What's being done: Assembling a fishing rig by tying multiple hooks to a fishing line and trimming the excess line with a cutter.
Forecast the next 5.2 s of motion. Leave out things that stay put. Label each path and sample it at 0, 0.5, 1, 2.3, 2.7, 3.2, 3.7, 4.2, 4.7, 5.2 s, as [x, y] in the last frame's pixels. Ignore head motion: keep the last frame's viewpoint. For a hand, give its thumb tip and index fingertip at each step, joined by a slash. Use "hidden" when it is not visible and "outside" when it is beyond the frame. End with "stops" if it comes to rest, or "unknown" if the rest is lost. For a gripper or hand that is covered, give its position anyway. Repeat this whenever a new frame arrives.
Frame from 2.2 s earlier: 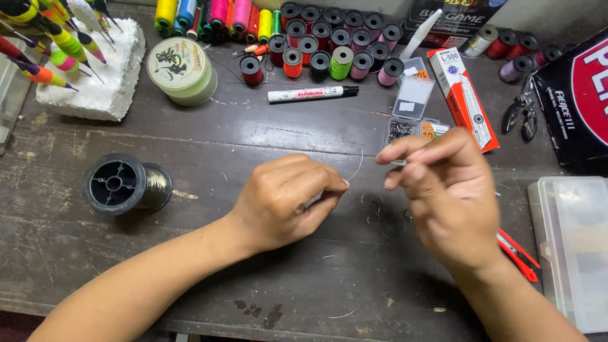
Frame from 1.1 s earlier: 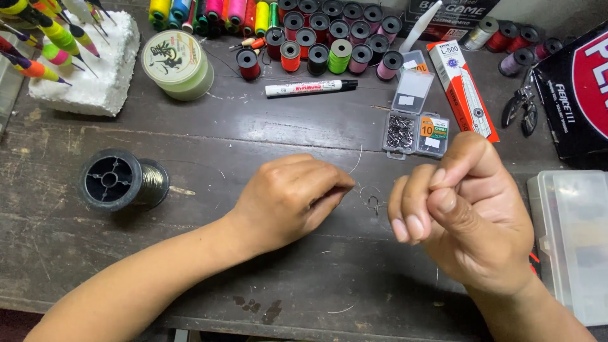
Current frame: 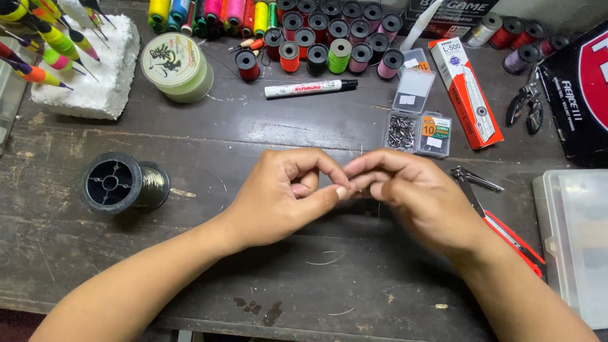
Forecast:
clear fishing line with tied hooks: [350, 189] [361, 184] [382, 162] [346, 189] [366, 187] [354, 183] [345, 195] [353, 202] [355, 201] [350, 194]
left hand: [342, 190]/[341, 192] [343, 190]/[344, 192] [326, 180]/[348, 187] [283, 189]/[292, 188] [284, 182]/[283, 168] [341, 171]/[347, 174] [340, 182]/[345, 181] [348, 196]/[352, 201] [352, 205]/[355, 209] [345, 190]/[345, 193]
right hand: [375, 190]/[348, 174] [378, 175]/[373, 174] [428, 131]/[427, 131] [398, 190]/[397, 193] [371, 185]/[369, 189] [362, 193]/[361, 191] [350, 196]/[352, 197] [368, 188]/[357, 173] [360, 196]/[357, 191] [357, 197]/[357, 195]

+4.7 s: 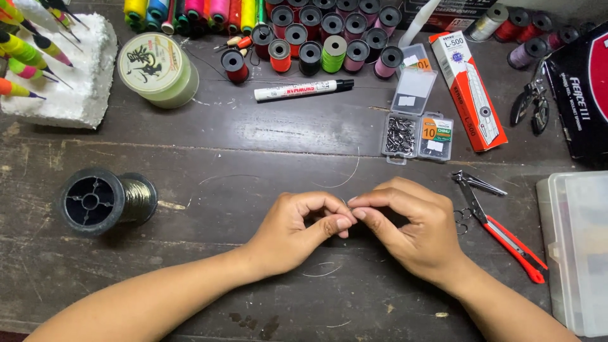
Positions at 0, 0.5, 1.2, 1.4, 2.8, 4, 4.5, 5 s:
clear fishing line with tied hooks: [351, 215] [346, 207] [344, 208] [343, 210] [342, 202] stops
left hand: [348, 218]/[352, 222] [341, 203]/[341, 205] [340, 203]/[337, 209] [335, 198]/[334, 205] [328, 198]/[329, 201] [331, 201]/[333, 208] [332, 203]/[333, 210] [332, 201]/[332, 204]
right hand: [357, 210]/[353, 204] [353, 212]/[353, 209] [349, 215]/[351, 207] [351, 214]/[353, 211] [412, 201]/[419, 208] [386, 207]/[382, 161] [391, 251]/[406, 157] [367, 276]/[383, 182]

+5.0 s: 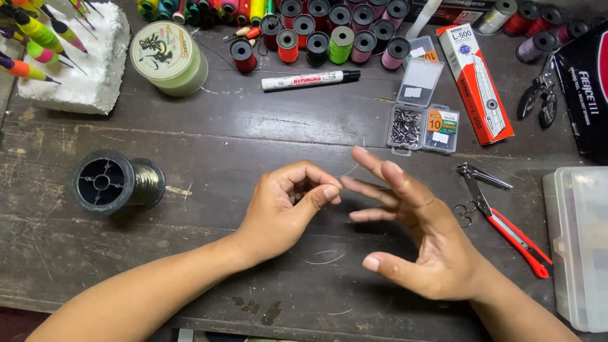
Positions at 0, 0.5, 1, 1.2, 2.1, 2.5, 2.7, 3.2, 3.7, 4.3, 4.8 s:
clear fishing line with tied hooks: [341, 190] [353, 206] [352, 210] [353, 210] [353, 206] [362, 213] [361, 205] [353, 199] [351, 197] [338, 183] [338, 185]
left hand: [336, 189]/[336, 193] [347, 208]/[349, 210] [345, 208]/[349, 213] [346, 208]/[349, 211] [347, 205]/[354, 205] [362, 218]/[366, 203] [356, 205]/[360, 202] [348, 195]/[354, 201] [344, 192]/[349, 198] [330, 181]/[331, 183] [324, 181]/[331, 183]
right hand: [368, 261]/[387, 166] [369, 266]/[382, 164] [375, 261]/[388, 162] [374, 262]/[387, 160] [375, 272]/[390, 162] [359, 274]/[377, 173] [362, 273]/[386, 165] [377, 274]/[412, 153] [392, 234]/[402, 170] [469, 193]/[483, 173] [472, 190]/[476, 181]

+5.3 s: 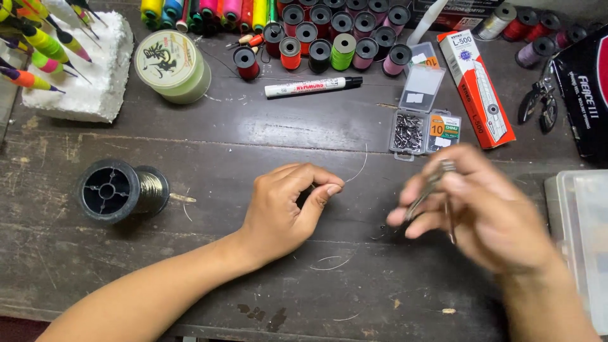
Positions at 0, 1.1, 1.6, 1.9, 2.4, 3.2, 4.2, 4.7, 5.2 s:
metal nail clipper: [435, 187] [378, 198] [373, 200] [372, 200] [372, 201] [374, 205] [372, 206] [372, 205] [468, 173]
clear fishing line with tied hooks: [343, 187] [350, 198] [352, 200] [352, 201] [352, 201] [354, 203] [354, 201] [354, 202] [351, 197]
left hand: [333, 185]/[336, 189] [342, 196]/[343, 198] [345, 198]/[345, 200] [345, 198]/[346, 202] [345, 200]/[346, 202] [347, 201]/[347, 204] [346, 201]/[348, 203] [345, 201]/[346, 203] [341, 197]/[346, 199]
right hand: [445, 180]/[430, 178] [377, 213]/[383, 184] [370, 211]/[379, 187] [369, 212]/[380, 191] [367, 213]/[381, 192] [369, 213]/[382, 199] [363, 218]/[377, 196] [362, 218]/[379, 196] [457, 183]/[475, 170]

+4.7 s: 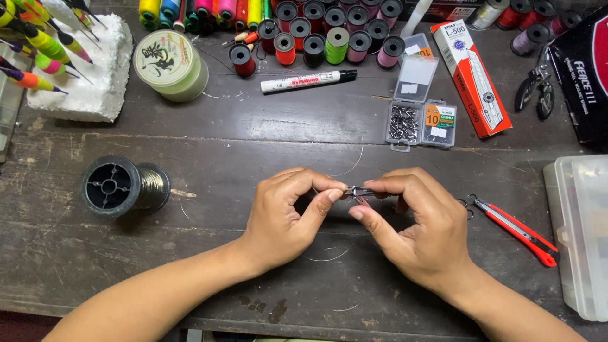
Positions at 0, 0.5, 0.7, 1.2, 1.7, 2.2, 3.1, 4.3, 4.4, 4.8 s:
metal nail clipper: [363, 194] [460, 162] [490, 161] [488, 166] [488, 166] [488, 166] [486, 160] [369, 190] [367, 190] [360, 194]
clear fishing line with tied hooks: [346, 192] [343, 188] [341, 185] [349, 188] [349, 191] [343, 189] [336, 180] [340, 183] [341, 183] [343, 189]
left hand: [337, 191]/[339, 194] [333, 187]/[338, 190] [332, 184]/[338, 188] [338, 189]/[346, 190] [341, 191]/[347, 193] [336, 189]/[338, 194] [326, 180]/[333, 182] [331, 182]/[338, 184] [332, 183]/[339, 185] [335, 188]/[341, 187]
right hand: [355, 208]/[371, 186] [450, 172]/[468, 159] [483, 172]/[498, 159] [360, 210]/[355, 195] [378, 196]/[371, 202] [381, 205]/[376, 210] [486, 182]/[487, 153] [367, 211]/[373, 183] [361, 209]/[371, 183] [350, 210]/[361, 187]

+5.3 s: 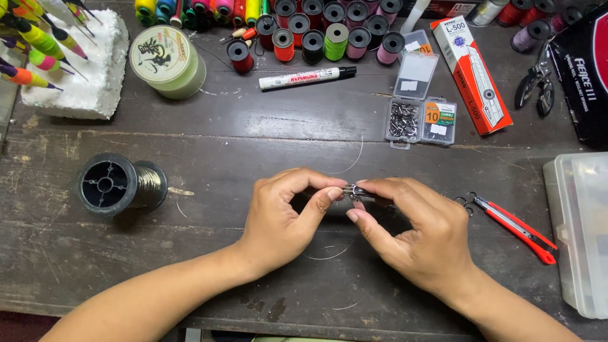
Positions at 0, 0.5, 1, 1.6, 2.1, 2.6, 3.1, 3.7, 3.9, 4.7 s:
metal nail clipper: [362, 194] [361, 196] [363, 194] [356, 199] [357, 198] [359, 202] [359, 203] [359, 204] [360, 205] [518, 138]
clear fishing line with tied hooks: [345, 189] [346, 192] [346, 187] [347, 189] [347, 189] [347, 191] [347, 192] [348, 194] [349, 195] [331, 174]
left hand: [338, 189]/[342, 187] [340, 193]/[342, 190] [336, 188]/[345, 184] [341, 191]/[349, 186] [340, 192]/[348, 186] [340, 192]/[348, 189] [341, 195]/[346, 189] [339, 197]/[346, 194] [339, 198]/[345, 195] [322, 173]/[329, 173]
right hand: [352, 209]/[365, 188] [353, 210]/[366, 191] [359, 210]/[369, 187] [353, 220]/[362, 194] [356, 216]/[361, 193] [361, 221]/[357, 201] [365, 223]/[358, 202] [367, 223]/[363, 204] [367, 223]/[365, 206] [502, 148]/[517, 131]

